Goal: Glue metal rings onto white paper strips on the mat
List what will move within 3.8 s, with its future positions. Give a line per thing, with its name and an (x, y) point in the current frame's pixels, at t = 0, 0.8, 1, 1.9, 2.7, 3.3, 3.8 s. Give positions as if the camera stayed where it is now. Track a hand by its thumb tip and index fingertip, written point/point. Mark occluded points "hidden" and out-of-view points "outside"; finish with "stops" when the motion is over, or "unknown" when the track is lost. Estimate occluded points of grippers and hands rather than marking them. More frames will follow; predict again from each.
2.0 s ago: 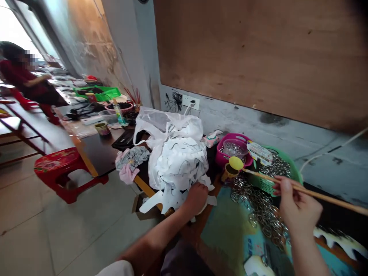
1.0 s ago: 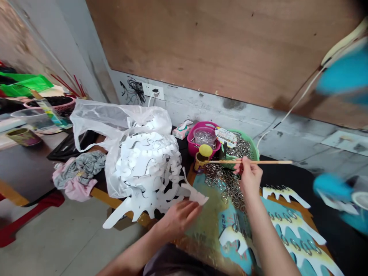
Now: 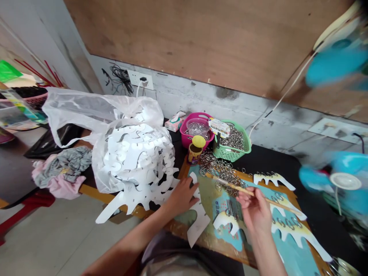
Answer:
long wooden glue brush: (250, 193) (237, 207) (228, 216) (220, 237) (243, 257) (249, 152) (240, 146)
left hand: (197, 198)/(199, 184) (201, 204)/(198, 184) (200, 211)/(197, 191) (200, 216)/(198, 196) (199, 230)/(197, 195) (199, 231)/(197, 195) (197, 229)/(197, 193)
right hand: (253, 191)/(248, 190) (224, 197)/(221, 194) (215, 200)/(210, 195) (215, 230)/(205, 221) (237, 250)/(225, 248) (228, 146)/(226, 149) (227, 140)/(223, 146)

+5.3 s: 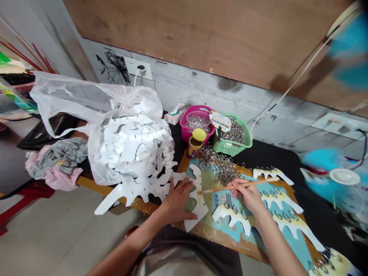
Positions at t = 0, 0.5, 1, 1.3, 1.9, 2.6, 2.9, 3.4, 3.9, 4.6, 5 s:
long wooden glue brush: (240, 185) (243, 193) (249, 201) (251, 203) (260, 204) (271, 203) (254, 156) (243, 138) (243, 178) (240, 181) (236, 188)
right hand: (231, 185)/(228, 190) (232, 191)/(229, 197) (237, 196)/(233, 201) (238, 199)/(235, 204) (240, 198)/(235, 204) (247, 192)/(244, 194) (240, 151)/(239, 153) (227, 133)/(228, 140) (244, 169)/(242, 174) (233, 179)/(229, 182) (232, 181)/(229, 184)

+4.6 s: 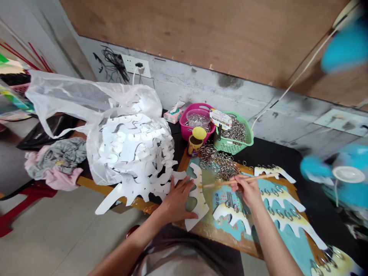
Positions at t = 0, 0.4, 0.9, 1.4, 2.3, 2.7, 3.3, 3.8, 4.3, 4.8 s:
long wooden glue brush: (240, 180) (237, 186) (236, 191) (242, 191) (243, 197) (249, 196) (249, 191) (238, 192) (247, 168) (228, 138)
right hand: (233, 178)/(230, 181) (232, 180)/(230, 183) (232, 183)/(229, 187) (235, 187)/(232, 193) (237, 194)/(232, 199) (243, 192)/(239, 197) (242, 187)/(238, 190) (233, 185)/(229, 190) (238, 160)/(232, 162) (214, 135)/(214, 140)

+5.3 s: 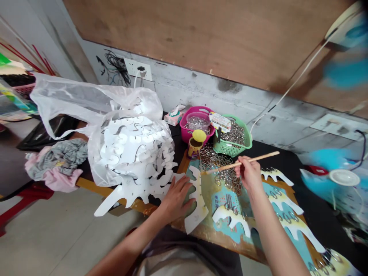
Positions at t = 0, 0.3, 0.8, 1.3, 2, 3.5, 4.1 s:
long wooden glue brush: (240, 163) (243, 176) (237, 179) (238, 183) (237, 183) (236, 184) (234, 178)
left hand: (191, 198)/(193, 186) (191, 183)/(196, 176) (192, 183)/(196, 177) (191, 183)/(196, 177) (191, 183)/(196, 177) (192, 191)/(195, 176) (192, 191)/(196, 176)
right hand: (238, 157)/(238, 163) (242, 172)/(239, 172) (231, 177)/(229, 178) (231, 180)/(228, 181) (231, 181)/(228, 182) (230, 181)/(228, 183) (226, 174)/(223, 175)

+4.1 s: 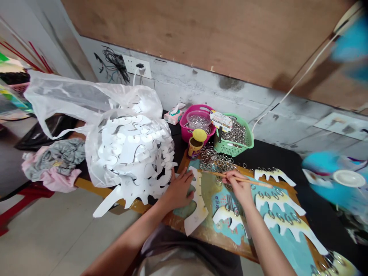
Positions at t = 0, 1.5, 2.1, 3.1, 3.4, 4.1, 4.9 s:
long wooden glue brush: (236, 179) (235, 189) (242, 191) (242, 186) (241, 187) (243, 192) (250, 205)
left hand: (192, 192)/(196, 176) (192, 192)/(196, 176) (192, 192)/(196, 176) (192, 191)/(196, 176) (192, 191)/(196, 177) (192, 192)/(196, 177) (193, 226)/(190, 225)
right hand: (227, 175)/(224, 176) (226, 184)/(222, 183) (233, 186)/(230, 188) (235, 184)/(232, 184) (235, 184)/(233, 182) (237, 187)/(235, 189) (241, 203)/(239, 201)

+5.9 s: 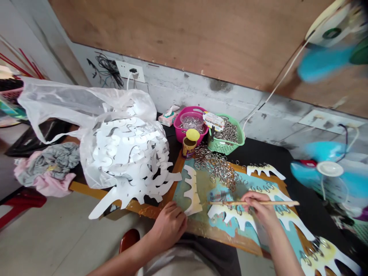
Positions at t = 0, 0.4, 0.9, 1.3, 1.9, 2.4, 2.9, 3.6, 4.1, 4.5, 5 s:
long wooden glue brush: (252, 203) (285, 215) (310, 242) (316, 248) (314, 247) (311, 244) (307, 243) (307, 241) (295, 231) (285, 231) (230, 211)
white notched paper strip: (194, 192) (197, 187) (198, 162) (198, 157) (210, 181) (220, 185) stops
left hand: (186, 215)/(184, 223) (198, 208)/(197, 216) (188, 158)/(184, 162) (198, 164)/(194, 170) (218, 196)/(217, 197) (211, 178)/(209, 176) (207, 156)/(206, 158) (220, 179)/(222, 181) (220, 178)/(221, 180) (219, 174)/(220, 175) (188, 165)/(190, 163)
right hand: (244, 199)/(242, 202) (277, 205)/(275, 202) (313, 237)/(309, 232) (319, 243)/(314, 237) (319, 245)/(313, 239) (318, 242)/(312, 237) (309, 237)/(304, 233) (312, 234)/(299, 227) (295, 222)/(277, 214) (273, 217)/(266, 214) (225, 203)/(225, 200)

